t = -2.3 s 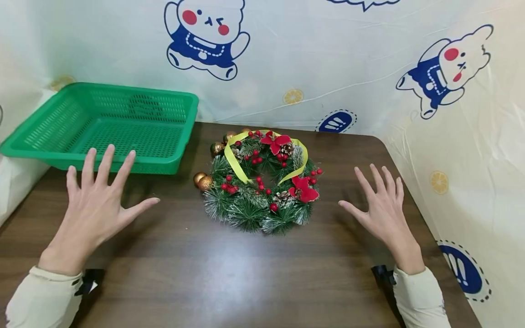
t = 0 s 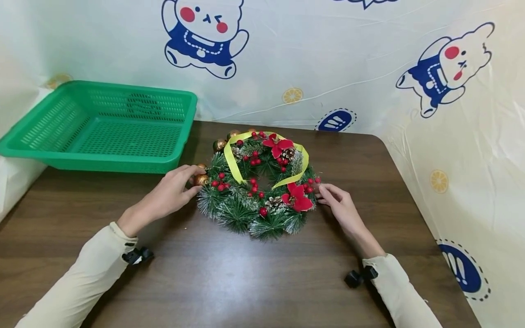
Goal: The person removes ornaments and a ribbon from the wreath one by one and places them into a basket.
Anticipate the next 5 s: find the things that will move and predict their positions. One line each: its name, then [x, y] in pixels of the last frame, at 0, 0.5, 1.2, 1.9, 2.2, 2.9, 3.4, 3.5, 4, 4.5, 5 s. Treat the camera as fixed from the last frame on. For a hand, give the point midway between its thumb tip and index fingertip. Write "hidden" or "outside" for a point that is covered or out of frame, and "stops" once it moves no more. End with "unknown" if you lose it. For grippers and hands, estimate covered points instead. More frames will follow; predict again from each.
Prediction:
glittery gold ball ornament: [201, 180] [193, 176] [193, 178] [195, 176] [192, 170] [173, 155] [147, 135] [145, 134] [140, 138] [132, 141] [131, 145]
left hand: [195, 180] [190, 177] [191, 180] [195, 177] [193, 170] [172, 156] [146, 135] [144, 135] [138, 138] [130, 141] [128, 140]
right hand: [309, 189] [303, 201] stops

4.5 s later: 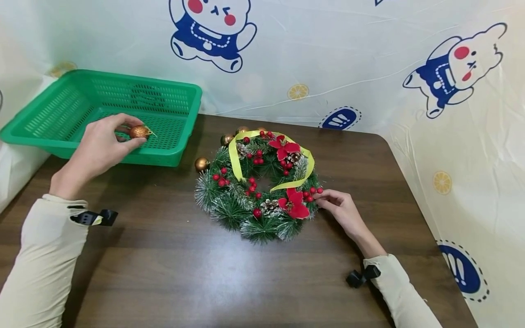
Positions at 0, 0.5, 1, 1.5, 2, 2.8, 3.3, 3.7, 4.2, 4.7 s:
left hand: [134, 133] [133, 133] [135, 133] [163, 137] [190, 153] [201, 162] [195, 165] [194, 170] [194, 169] [197, 163]

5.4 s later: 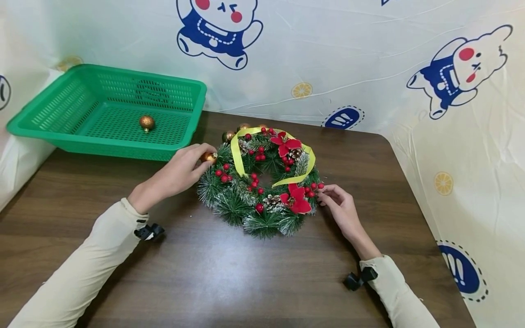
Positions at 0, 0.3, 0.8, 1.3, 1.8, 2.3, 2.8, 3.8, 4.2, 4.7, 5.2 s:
shiny gold ball ornament: [209, 158] [209, 156] [207, 151] [197, 141] [183, 133] [164, 124] [154, 122] [148, 123] [148, 126] hidden hidden
left hand: [207, 158] [207, 157] [205, 153] [194, 143] [178, 131] [159, 124] [149, 120] [143, 121] [143, 124] stops

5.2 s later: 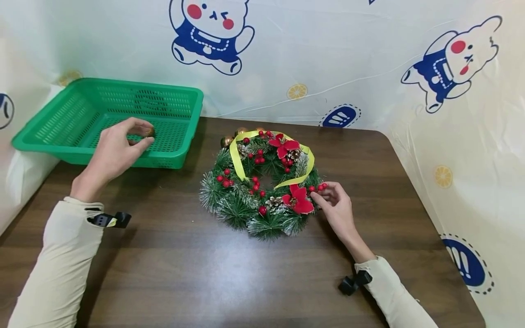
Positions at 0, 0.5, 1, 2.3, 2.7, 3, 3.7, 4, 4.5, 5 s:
green Christmas wreath: [261, 184] [261, 185] [261, 184] [271, 192] stops
left hand: [145, 134] [151, 132] [169, 135] [226, 136] [224, 136] [222, 139] [223, 144] [224, 146] [222, 142] [223, 138]
right hand: [309, 191] [305, 194] [308, 195] [319, 201] stops

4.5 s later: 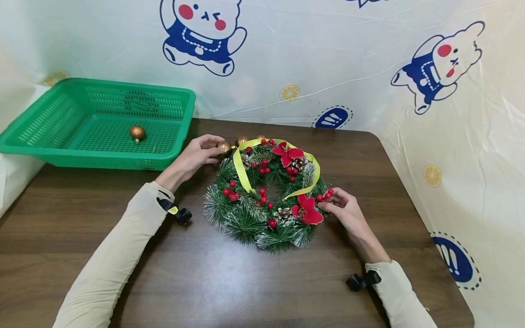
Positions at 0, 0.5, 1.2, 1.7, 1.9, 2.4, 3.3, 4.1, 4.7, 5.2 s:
gold ball ornament: [223, 148] [225, 145] [226, 140] [233, 143] [231, 140] [231, 146] [236, 133] [224, 147] [227, 144] [228, 143]
left hand: [216, 144] [217, 140] [219, 135] [225, 138] [222, 134] [225, 142] [225, 126] [226, 151] [227, 148] [229, 145]

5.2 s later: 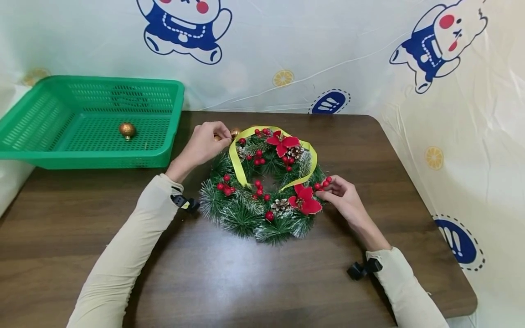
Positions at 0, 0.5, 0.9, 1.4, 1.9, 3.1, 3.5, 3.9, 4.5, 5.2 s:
gold ball ornament: [218, 138] [215, 147] [212, 154] [212, 151] [222, 145] hidden hidden [218, 153] stops
gold ball ornament: [235, 135] [235, 135] [235, 135] [235, 135] [235, 135] [233, 137] [231, 138] [231, 136] [232, 128] [222, 113]
left hand: [222, 138] [224, 141] [224, 141] [221, 145] [229, 137] [228, 135] [226, 137] [225, 134] [227, 123] [214, 109]

